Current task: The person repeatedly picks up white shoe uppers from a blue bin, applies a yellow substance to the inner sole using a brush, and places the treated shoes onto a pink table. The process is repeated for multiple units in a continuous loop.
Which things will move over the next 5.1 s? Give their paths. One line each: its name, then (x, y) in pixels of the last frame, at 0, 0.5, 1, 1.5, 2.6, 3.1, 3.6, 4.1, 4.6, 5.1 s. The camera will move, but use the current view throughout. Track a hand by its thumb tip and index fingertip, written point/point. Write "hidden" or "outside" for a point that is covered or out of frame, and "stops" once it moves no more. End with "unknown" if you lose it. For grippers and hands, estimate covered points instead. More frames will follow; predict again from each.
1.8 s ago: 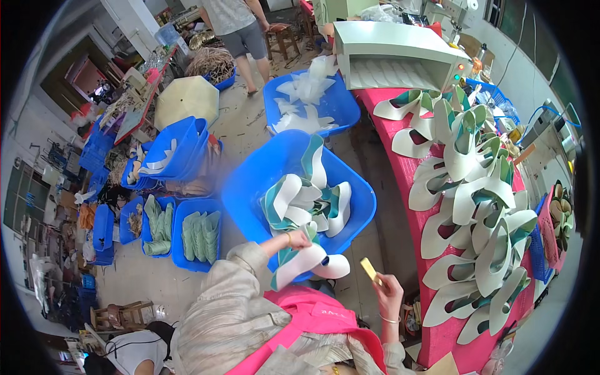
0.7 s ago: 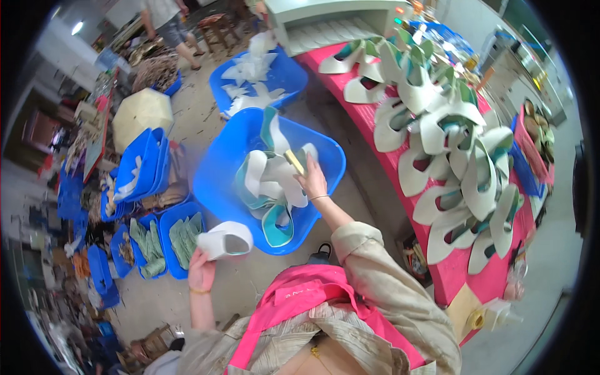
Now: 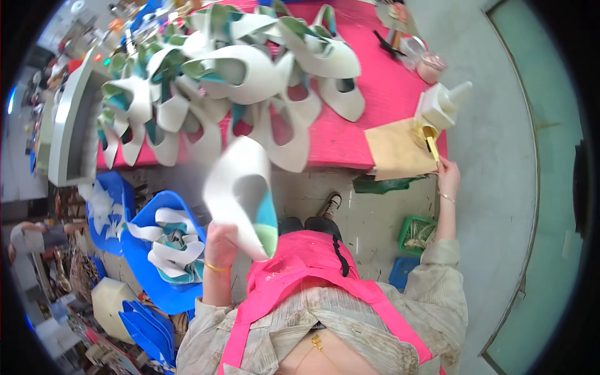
yellow-handled brush: (432, 148) (434, 141) (377, 150) (353, 156) (388, 187) (428, 145) (409, 115) (391, 135) (395, 127) (384, 156)
white shoe upper with teal lining: (241, 197) (347, 169) (347, 165) (342, 170) (338, 137) (364, 129) (388, 130) (363, 122) (376, 134) (359, 135)
left hand: (232, 223)/(237, 200) (334, 165)/(342, 166) (323, 165)/(340, 161) (318, 165)/(331, 165) (311, 112)/(327, 118) (374, 142)/(359, 118) (397, 139)/(384, 123) (364, 117)/(357, 102) (382, 136)/(376, 122) (344, 110)/(353, 108)
right hand: (439, 163)/(441, 158) (442, 151)/(442, 147) (389, 161)/(386, 155) (366, 160)/(364, 155) (412, 184)/(409, 177) (436, 153)/(437, 152) (426, 129)/(425, 118) (409, 136)/(407, 127) (413, 131)/(410, 122) (400, 145)/(398, 142)

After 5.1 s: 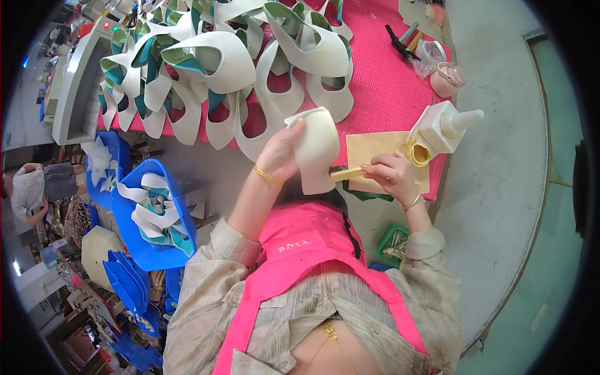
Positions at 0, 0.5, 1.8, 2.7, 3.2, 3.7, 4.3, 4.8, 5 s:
yellow-handled brush: (348, 173) (368, 123) (343, 146) (386, 162) (386, 196) (347, 161) (179, 201) (149, 185) (165, 182)
white shoe upper with teal lining: (316, 148) (327, 133) (319, 159) outside outside hidden hidden hidden hidden
white shoe upper with teal lining: hidden hidden hidden hidden hidden hidden (150, 209) (156, 172) (163, 168)
left hand: (301, 118)/(319, 115) (314, 91)/(329, 94) (303, 144)/(317, 138) outside outside (212, 113)/(219, 99) (142, 214)/(145, 215) (160, 178)/(149, 178) (160, 168)/(159, 169)
right hand: (372, 165)/(369, 161) (368, 143)/(366, 132) (366, 162)/(362, 156) (391, 179)/(395, 171) (390, 210)/(395, 202) (356, 176)/(357, 168) (183, 210)/(183, 201) (150, 203)/(153, 200) (164, 199)/(167, 196)

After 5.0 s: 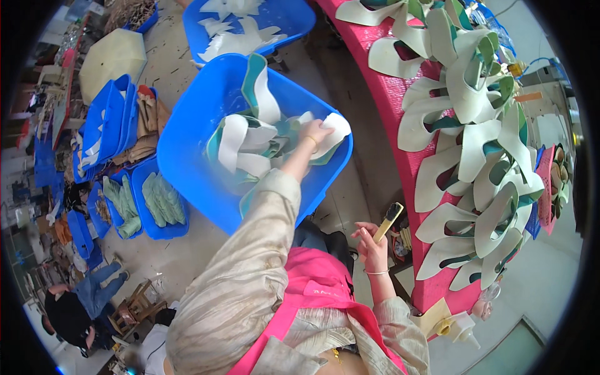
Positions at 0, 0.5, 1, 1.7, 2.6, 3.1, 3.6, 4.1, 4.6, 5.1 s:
yellow-handled brush: (387, 223) (420, 221) (429, 311) (437, 329) (438, 300) (418, 329) (428, 346) (437, 333) (467, 332) (449, 334)
white shoe upper with teal lining: (330, 135) (374, 212) (415, 299) (432, 322) (417, 298) (429, 311) (451, 315) (472, 335) (467, 337) (469, 324)
left hand: (330, 131)/(321, 125) (350, 191)/(343, 176) (409, 307)/(413, 298) (429, 328)/(427, 320) (417, 290)/(415, 291) (435, 298)/(431, 302) (463, 303)/(456, 306) (464, 348)/(476, 325) (460, 348)/(472, 329) (477, 323)/(478, 312)
right hand: (364, 229)/(360, 222) (386, 242)/(387, 232) (413, 319)/(433, 313) (431, 335)/(432, 338) (431, 308)/(431, 310) (423, 336)/(422, 333) (425, 353)/(428, 352) (432, 339)/(433, 340) (461, 342)/(464, 339) (448, 341)/(453, 339)

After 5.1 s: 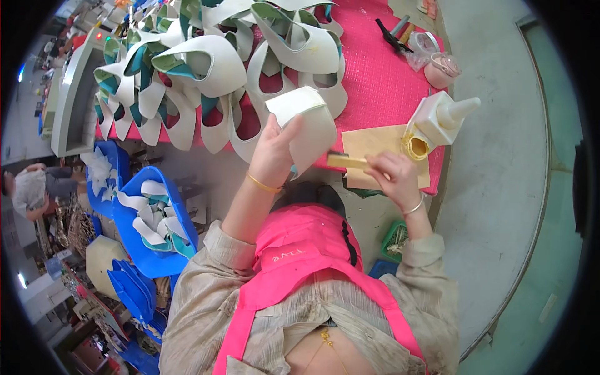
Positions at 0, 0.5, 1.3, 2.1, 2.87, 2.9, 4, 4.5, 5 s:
yellow-handled brush: (349, 162) (331, 113) (331, 125) (329, 145) (371, 137) (376, 139) (205, 205) (160, 214) (135, 220)
white shoe upper with teal lining: (305, 128) (314, 135) (319, 147) (317, 153) outside outside (167, 56) stops
white shoe upper with teal lining: (148, 234) (148, 234) (148, 234) (148, 234) (148, 234) (148, 234) (145, 234) (138, 252) (131, 263)
left hand: (297, 113)/(300, 102) (286, 93)/(305, 97) (306, 143)/(314, 135) (296, 144)/(307, 136) (228, 3)/outside outside (145, 225)/(144, 230) (138, 249)/(137, 252) (132, 261)/(132, 262)
right hand: (371, 168)/(373, 157) (357, 128)/(357, 118) (351, 137)/(352, 130) (347, 158)/(347, 146) (373, 153)/(376, 146) (380, 155)/(383, 150) (210, 209)/(209, 202) (165, 226)/(165, 219) (140, 223)/(138, 221)

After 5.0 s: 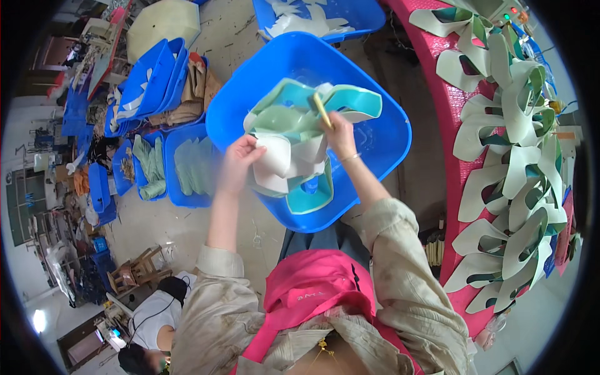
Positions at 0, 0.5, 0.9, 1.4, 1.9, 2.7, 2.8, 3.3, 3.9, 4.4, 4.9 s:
yellow-handled brush: (322, 111) (378, 113) (463, 293) (442, 352) (439, 356) (454, 313) (453, 309) (433, 356) (439, 355) (476, 357) (451, 350)
white shoe upper with teal lining: (272, 161) (225, 184) (461, 268) (466, 359) (456, 338) (450, 320) (451, 322) (473, 353) outside (479, 374) (476, 357)
left hand: (265, 149)/(262, 147) (155, 192)/(184, 162) (404, 255)/(415, 233) (452, 337)/(447, 332) (448, 314)/(446, 313) (442, 295)/(439, 298) (446, 296)/(442, 300) (477, 321)/(469, 323) (467, 362)/(473, 349) (468, 360)/(476, 348) (483, 325)/(480, 325)
right hand: (323, 124)/(326, 118) (362, 129)/(364, 117) (447, 304)/(457, 301) (435, 356)/(436, 357) (431, 363)/(434, 362) (449, 321)/(451, 319) (447, 319)/(451, 316) (430, 364)/(435, 362) (431, 361)/(433, 360) (460, 369)/(466, 367) (447, 357)/(450, 357)

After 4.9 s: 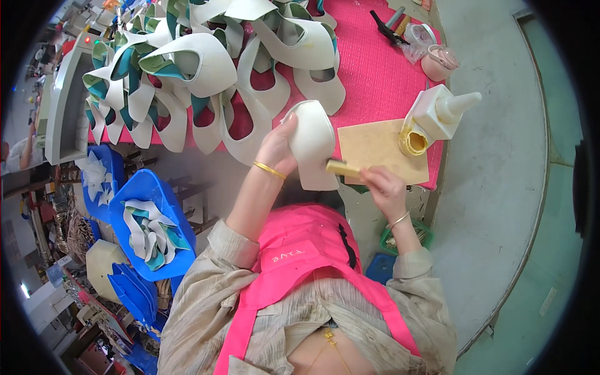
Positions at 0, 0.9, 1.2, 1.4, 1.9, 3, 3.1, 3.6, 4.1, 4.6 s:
yellow-handled brush: (345, 169) (326, 126) (341, 162) (315, 136) (321, 175) (268, 82) (263, 88) (230, 80) (181, 182) (170, 224)
white shoe upper with teal lining: (312, 143) (300, 152) (294, 166) (296, 145) (292, 160) (139, 0) (142, 20) hidden hidden hidden
white shoe upper with teal lining: hidden hidden hidden hidden hidden hidden hidden hidden (168, 243) (176, 225)
left hand: (293, 113)/(310, 109) (296, 162)/(292, 144) (279, 156)/(281, 138) (283, 153)/(285, 135) (269, 142)/(275, 123) (131, 6)/(135, 2) (144, 8)/(148, 5) (90, 40)/(92, 33) (159, 236)/(161, 232) (169, 219)/(174, 222)
right hand: (367, 175)/(365, 170) (344, 146)/(343, 130) (362, 178)/(360, 167) (338, 151)/(335, 138) (340, 182)/(339, 173) (267, 104)/(271, 93) (263, 108)/(267, 97) (238, 99)/(236, 84) (190, 188)/(184, 180) (172, 235)/(172, 225)

